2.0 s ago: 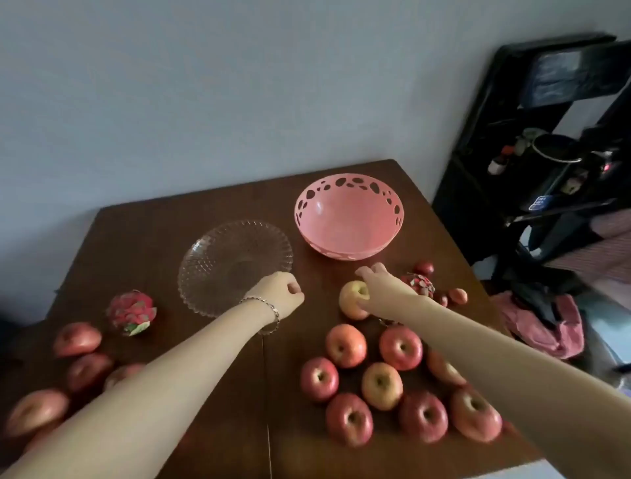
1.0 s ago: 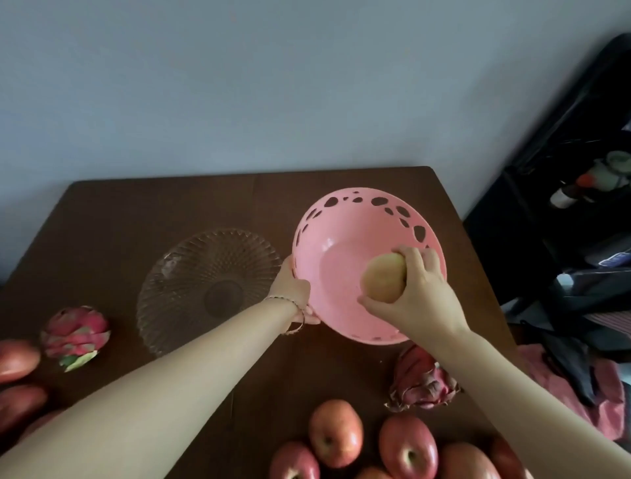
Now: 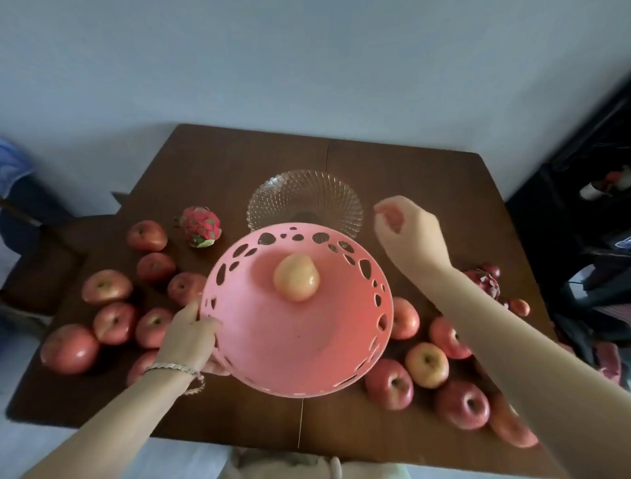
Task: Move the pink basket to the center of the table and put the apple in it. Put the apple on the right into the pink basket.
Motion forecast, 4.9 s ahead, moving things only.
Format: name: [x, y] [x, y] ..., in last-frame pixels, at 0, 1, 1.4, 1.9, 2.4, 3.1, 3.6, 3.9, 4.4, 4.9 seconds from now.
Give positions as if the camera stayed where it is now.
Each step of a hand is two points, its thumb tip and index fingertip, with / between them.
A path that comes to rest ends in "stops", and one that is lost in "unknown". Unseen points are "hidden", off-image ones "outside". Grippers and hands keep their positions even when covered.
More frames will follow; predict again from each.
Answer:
pink perforated basket: [296, 310] [296, 331] [310, 338] [309, 331] stops
pale yellow apple: [297, 278] [326, 325] [341, 332] [345, 317] [288, 312] [282, 301] [309, 352] stops
small red apple: hidden [356, 303] [365, 295] [372, 294] [326, 296] [342, 290] [314, 295] stops
orange-red apple: [400, 318] [400, 318] [400, 318] [400, 318] [400, 318] [413, 309] [423, 301] [452, 305] [373, 322] [329, 346]
red apple: [388, 384] [388, 384] [388, 384] [388, 384] [388, 384] [388, 384] [394, 385] [394, 388] [303, 309] [295, 323]
left hand: [217, 327]/[225, 300] [226, 343]/[235, 313] [242, 346]/[227, 307] [347, 333]/[349, 317] [292, 337]/[294, 295] [329, 321]/[333, 277] [390, 397]/[391, 362] [386, 401]/[396, 356] [319, 322]/[298, 288] [316, 337]/[287, 305]
right hand: [382, 218]/[375, 207] [350, 331]/[348, 277] [355, 324]/[355, 275] [360, 328]/[358, 278] [321, 334]/[323, 290] [378, 290]/[381, 256] [406, 322]/[418, 278] [432, 324]/[447, 277] [364, 354]/[359, 293] [325, 371]/[320, 318]

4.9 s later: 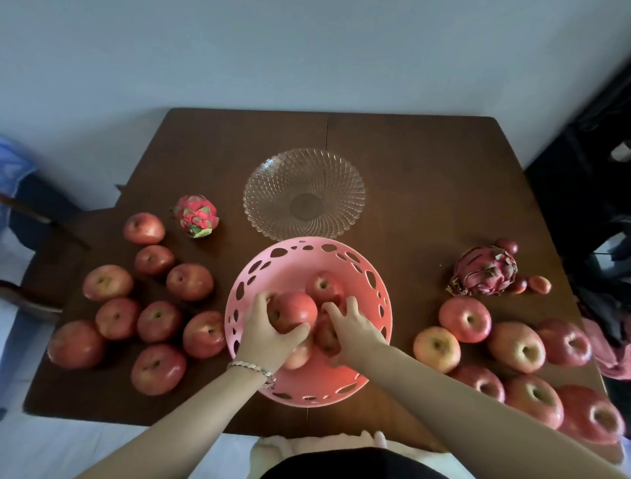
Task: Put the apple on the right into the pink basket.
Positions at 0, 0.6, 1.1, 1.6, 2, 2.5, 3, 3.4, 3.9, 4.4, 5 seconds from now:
pale yellow apple: [293, 351] [291, 343] [285, 333] [279, 308] [278, 305] [280, 304] [280, 304] [280, 303] [281, 303] stops
small red apple: [325, 290] [325, 290] [325, 290] [325, 290] [325, 290] [325, 290] [325, 290] [325, 290] [316, 286] [318, 285] [363, 300]
orange-red apple: [332, 334] [329, 335] [326, 337] [326, 337] [326, 337] [325, 337] [331, 327] [334, 326] [372, 346] stops
red apple: [293, 313] [330, 309] [355, 310] [281, 354] [296, 348] [289, 350] [297, 353] [312, 350] stops
left hand: [314, 328]/[284, 295] [316, 356]/[297, 289] [290, 354]/[281, 312] [286, 301]/[270, 294] [303, 327]/[295, 309] [289, 379]/[290, 320] [299, 378]/[300, 320] [319, 350]/[308, 299] [296, 305]/[271, 279] [298, 309]/[274, 280] [289, 300]/[275, 264]
right hand: [329, 359]/[323, 305] [317, 339]/[325, 282] [338, 339]/[353, 285] [270, 389]/[269, 325] [291, 376]/[289, 310] [323, 350]/[311, 322] [340, 358]/[323, 303] [316, 323]/[328, 279] [302, 295]/[326, 287] [311, 299]/[317, 286] [385, 256]/[388, 245]

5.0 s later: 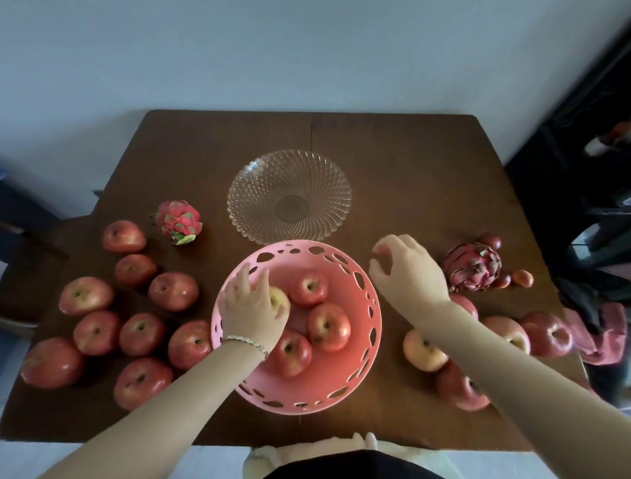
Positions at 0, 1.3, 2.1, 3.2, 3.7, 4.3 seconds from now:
pale yellow apple: [272, 304] [307, 304] stops
pinkish-red apple: [457, 312] [360, 316] [292, 328] [280, 326] stops
yellow blushed apple: [426, 349] [426, 349] [442, 283] [302, 384] stops
dark red apple: [462, 385] [462, 385] [462, 385] [462, 385] [463, 385] [365, 375]
left hand: [278, 306]/[262, 269] [383, 335]/[376, 290] [310, 358]/[298, 311] [308, 394]/[314, 361] [312, 372]/[325, 348] [314, 379]/[325, 349]
right hand: [372, 257]/[376, 246] [390, 350]/[388, 271] [417, 288]/[443, 263] [310, 406]/[305, 341] [451, 405]/[429, 341] [343, 400]/[354, 341]

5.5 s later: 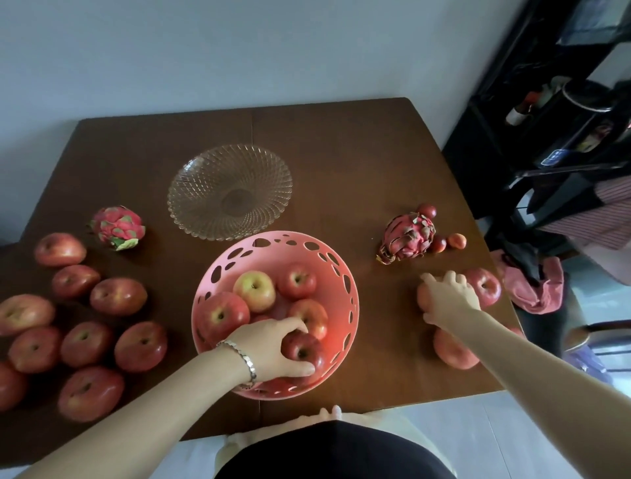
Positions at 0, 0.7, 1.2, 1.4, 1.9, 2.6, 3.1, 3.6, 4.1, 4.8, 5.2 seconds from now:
large red-yellow apple: [438, 295] [324, 318] [334, 313] [333, 313] [331, 313] [332, 316] [333, 315] [331, 313] [330, 314] [334, 318] [334, 318]
large pink-green apple: [456, 349] [456, 349] [456, 349] [454, 343] [391, 272] [322, 263] [318, 260] [321, 263] [323, 269] [321, 264] [320, 262]
glossy red apple: [481, 286] [481, 286] [481, 286] [481, 286] [481, 286] [481, 286] [481, 286] [481, 286] [481, 286] [475, 284] [438, 259]
left hand: [316, 363]/[314, 327] [318, 356]/[308, 320] [338, 310]/[327, 286] [338, 311]/[326, 287] [344, 314]/[322, 286] [338, 311]/[315, 294] [337, 284]/[318, 236] [339, 276]/[323, 251] [329, 253]/[315, 250] [353, 264]/[347, 241] [417, 261]/[392, 233]
right hand: [424, 314]/[423, 272] [327, 344]/[307, 287] [409, 332]/[399, 281] [455, 371]/[428, 316] [372, 291]/[384, 245] [312, 287]/[317, 251] [315, 254]/[322, 250] [310, 320]/[330, 269] [311, 320]/[324, 289] [452, 292]/[475, 257] [410, 275]/[435, 237]

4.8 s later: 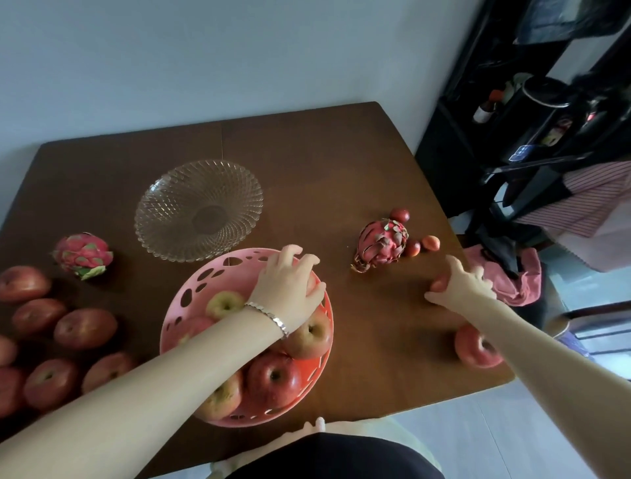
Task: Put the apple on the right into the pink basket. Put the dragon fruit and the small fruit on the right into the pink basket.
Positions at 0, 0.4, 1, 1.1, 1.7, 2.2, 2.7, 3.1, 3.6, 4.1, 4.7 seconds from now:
glossy red apple: [449, 287] [404, 269] [347, 300] [333, 301] [213, 287] [203, 282] stops
large deep red apple: [479, 346] [479, 346] [463, 334] [461, 332] [255, 261] [242, 272] [244, 271] [251, 266] stops
dark pink dragon fruit: [381, 243] [381, 243] [381, 243] [381, 243] [381, 243] [381, 243] [381, 243] [381, 243] [359, 230] [216, 314] [243, 303]
left hand: [322, 279]/[316, 256] [380, 275]/[357, 247] [361, 300]/[356, 269] [357, 305]/[344, 271] [233, 303]/[215, 267] [224, 291]/[201, 261] [233, 288]/[205, 247] [241, 302]/[249, 265] [237, 285]/[242, 253] [181, 298]/[186, 267] [297, 235]/[304, 218]
right hand: [427, 296]/[447, 259] [378, 287]/[402, 246] [461, 364]/[460, 328] [443, 352]/[453, 314] [247, 294]/[251, 235] [248, 299]/[229, 251] [234, 297]/[235, 238] [382, 276]/[353, 225] [349, 254]/[347, 214] [209, 349]/[218, 288] [387, 231]/[394, 214]

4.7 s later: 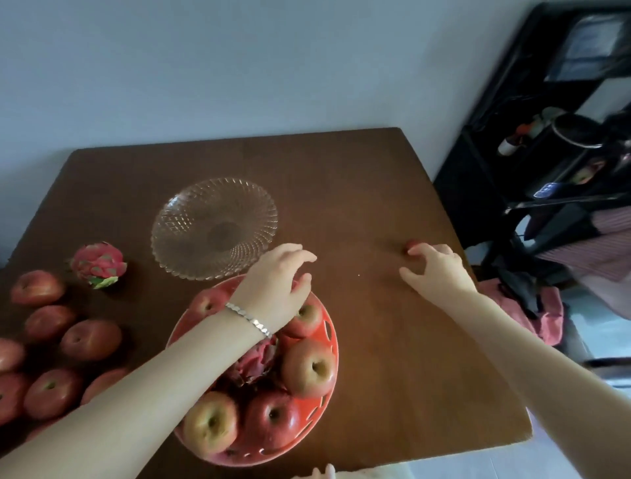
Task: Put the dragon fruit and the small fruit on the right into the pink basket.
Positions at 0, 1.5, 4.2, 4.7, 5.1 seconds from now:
pink perforated basket: [252, 369] [252, 369] [305, 320] [329, 252] [344, 209]
pinkish-red apple: hidden hidden [242, 314] [279, 241] [302, 196]
yellow blushed apple: [210, 424] hidden [271, 366] [299, 285] [316, 234]
dark red apple: [271, 420] [271, 420] [327, 366] [346, 287] [358, 238]
large red-yellow apple: [309, 368] [309, 368] [362, 319] [377, 255] [386, 214]
large pink-green apple: [303, 316] hidden [346, 266] [366, 211] [378, 176]
glossy red apple: [210, 306] [210, 306] [256, 260] [293, 199] [316, 160]
large deep red apple: [258, 292] [258, 292] [302, 246] [330, 193] [348, 159]
dark pink dragon fruit: [250, 358] [250, 358] [292, 292] [321, 224] [340, 181]
small dark red plum: [412, 247] [385, 277] [330, 328] [350, 256] [362, 213]
small red plum: hidden [316, 299] [339, 284] [360, 223] [373, 183]
small orange-red plum: hidden [305, 313] [318, 263] [342, 206] [357, 169]
left hand: [307, 270]/[316, 251] [337, 310]/[329, 287] unknown
right hand: [400, 267]/[409, 249] [373, 274]/[373, 273] [351, 251]/[335, 274] unknown

